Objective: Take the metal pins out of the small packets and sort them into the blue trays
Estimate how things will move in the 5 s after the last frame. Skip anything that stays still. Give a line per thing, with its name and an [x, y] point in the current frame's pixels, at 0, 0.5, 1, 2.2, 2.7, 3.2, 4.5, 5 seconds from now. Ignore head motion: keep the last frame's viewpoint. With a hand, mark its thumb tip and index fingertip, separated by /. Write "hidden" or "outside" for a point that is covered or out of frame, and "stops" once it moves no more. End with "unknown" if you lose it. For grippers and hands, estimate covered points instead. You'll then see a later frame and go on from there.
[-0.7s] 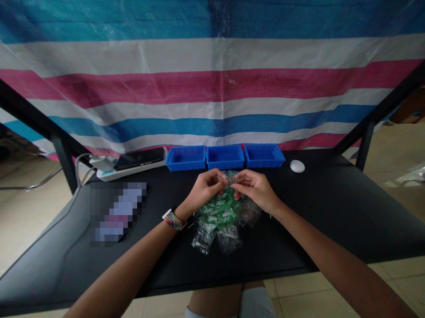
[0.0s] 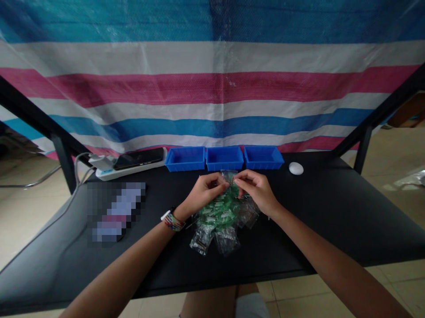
clear packet of pins: [229, 178] [229, 179] [229, 180] [208, 158] hidden hidden [183, 160] [183, 160]
clear packet of pins: hidden hidden hidden [263, 199] [263, 199] [266, 201] [226, 189] [223, 194]
left hand: [232, 184]/[223, 191] [220, 170]/[224, 190] [228, 180]/[228, 181] [206, 163]/[207, 163] [183, 156]/[178, 150] [175, 153]/[176, 155] [227, 196]/[221, 198] [223, 200]/[220, 201]
right hand: [234, 179]/[235, 181] [237, 178]/[238, 177] [235, 180]/[237, 173] [250, 178]/[252, 177] [266, 196]/[264, 192] [267, 195]/[267, 194] [227, 196]/[230, 183] [227, 196]/[228, 189]

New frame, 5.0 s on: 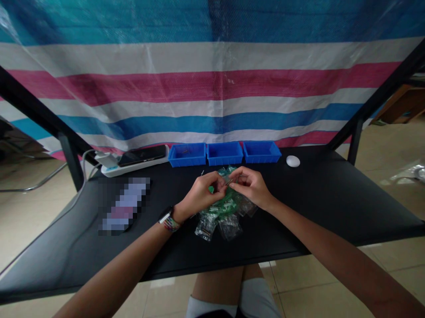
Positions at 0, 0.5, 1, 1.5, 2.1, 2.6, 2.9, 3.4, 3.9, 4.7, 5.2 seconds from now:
clear packet of pins: [225, 181] [227, 180] [226, 180] [228, 178] [229, 176] [226, 182] [226, 181] [224, 173] [185, 154] stops
clear packet of pins: hidden hidden hidden hidden hidden hidden hidden hidden [258, 192] [258, 192] [245, 164]
left hand: [225, 190]/[221, 191] [230, 188]/[224, 189] [230, 186]/[221, 194] [222, 176]/[221, 195] [224, 178]/[223, 184] [223, 178]/[219, 192] [218, 172]/[221, 191] [220, 173]/[221, 176] [182, 155]/[185, 153] [182, 159]/[186, 161] [207, 166]/[208, 173]
right hand: [228, 185]/[229, 179] [230, 182]/[231, 178] [228, 184]/[230, 180] [232, 179]/[233, 177] [238, 173]/[238, 158] [228, 184]/[231, 182] [231, 180]/[233, 179] [238, 176]/[229, 177] [251, 162]/[246, 164] [260, 182]/[260, 182] [250, 161]/[255, 162]

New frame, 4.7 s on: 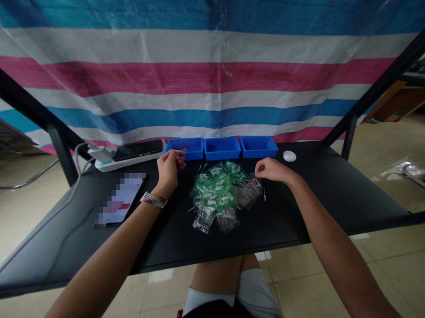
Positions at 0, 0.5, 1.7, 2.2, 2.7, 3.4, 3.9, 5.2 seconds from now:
clear packet of pins: [255, 185] [243, 157] [224, 169] [222, 171] [224, 170] [223, 175] [212, 158] [182, 147]
left hand: [179, 153]/[183, 155] [204, 160]/[205, 167] [217, 165]/[223, 180] [224, 174]/[225, 173] [224, 175]/[224, 174] [222, 170]/[221, 186] [210, 160]/[210, 166] [218, 169]/[217, 169]
right hand: [257, 176]/[257, 176] [248, 155]/[252, 156] [230, 171]/[232, 170] [233, 171]/[227, 171] [227, 175]/[227, 165] [230, 175]/[226, 179] [245, 159]/[242, 157] [239, 158]/[234, 163]

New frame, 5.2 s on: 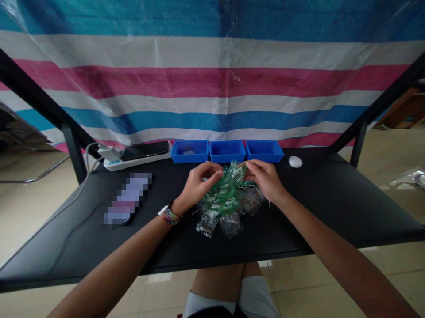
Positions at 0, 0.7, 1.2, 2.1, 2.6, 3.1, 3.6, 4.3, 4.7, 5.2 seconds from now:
green packet of pins: [236, 172] [230, 172] [232, 176] [229, 173] [230, 175] [228, 174] [251, 155] [257, 152] stops
left hand: [224, 173]/[222, 172] [231, 181]/[224, 182] [223, 170]/[223, 191] [230, 177]/[228, 179] [223, 168]/[226, 188] [227, 175]/[226, 178] [232, 185]/[234, 175] [231, 189]/[233, 175] [225, 174]/[224, 166] [222, 170]/[226, 160]
right hand: [245, 163]/[240, 167] [232, 181]/[233, 177] [236, 177]/[237, 177] [231, 181]/[232, 176] [236, 178]/[234, 175] [242, 173]/[236, 157] [255, 158]/[255, 154] [247, 170]/[239, 166] [230, 182]/[227, 171] [227, 183]/[228, 179]

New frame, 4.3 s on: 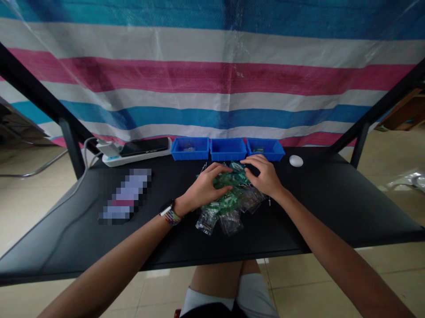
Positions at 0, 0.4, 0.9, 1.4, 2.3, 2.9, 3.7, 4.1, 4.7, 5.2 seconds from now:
green packet of pins: hidden [222, 169] [224, 170] [230, 169] [229, 172] [230, 173] [231, 171] [265, 144] [259, 149] [259, 149]
left hand: [231, 187]/[233, 173] [225, 171]/[225, 164] [223, 167]/[227, 157] [215, 159]/[218, 179] [229, 172]/[226, 172] [224, 165]/[227, 184] [232, 176]/[230, 175] [224, 169]/[223, 170] [220, 174]/[222, 173] [222, 177]/[224, 175]
right hand: [247, 168]/[240, 164] [231, 180]/[227, 168] [227, 181]/[228, 177] [236, 171]/[240, 170] [232, 179]/[234, 173] [238, 173]/[235, 175] [233, 174]/[233, 171] [269, 147]/[269, 144] [250, 164]/[247, 162] [245, 184]/[241, 176]

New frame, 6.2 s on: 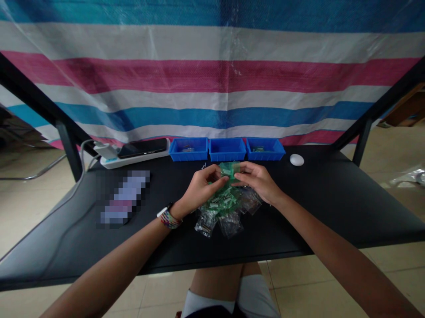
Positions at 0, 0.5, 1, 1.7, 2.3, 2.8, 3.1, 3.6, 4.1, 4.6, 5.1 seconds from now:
green packet of pins: [230, 170] [232, 171] [231, 174] [230, 175] [232, 172] [267, 140] [264, 149] stops
metal pin: hidden hidden hidden hidden hidden hidden hidden hidden [248, 176] [239, 174] [233, 173]
left hand: [229, 178]/[221, 184] [223, 169]/[212, 193] [230, 176]/[225, 182] [226, 171]/[219, 189] [231, 177]/[226, 177] [226, 172]/[225, 173] [225, 174]/[225, 175] [225, 184]/[230, 180] [225, 183]/[230, 182] [229, 180]/[230, 178] [226, 178]/[225, 181]
right hand: [234, 177]/[232, 169] [235, 175]/[239, 172] [241, 170]/[234, 169] [234, 176]/[236, 172] [244, 167]/[239, 152] [268, 145]/[264, 140] [274, 146]/[274, 139] [249, 174]/[248, 174] [251, 177]/[247, 176] [241, 167]/[240, 168] [237, 169]/[236, 168]

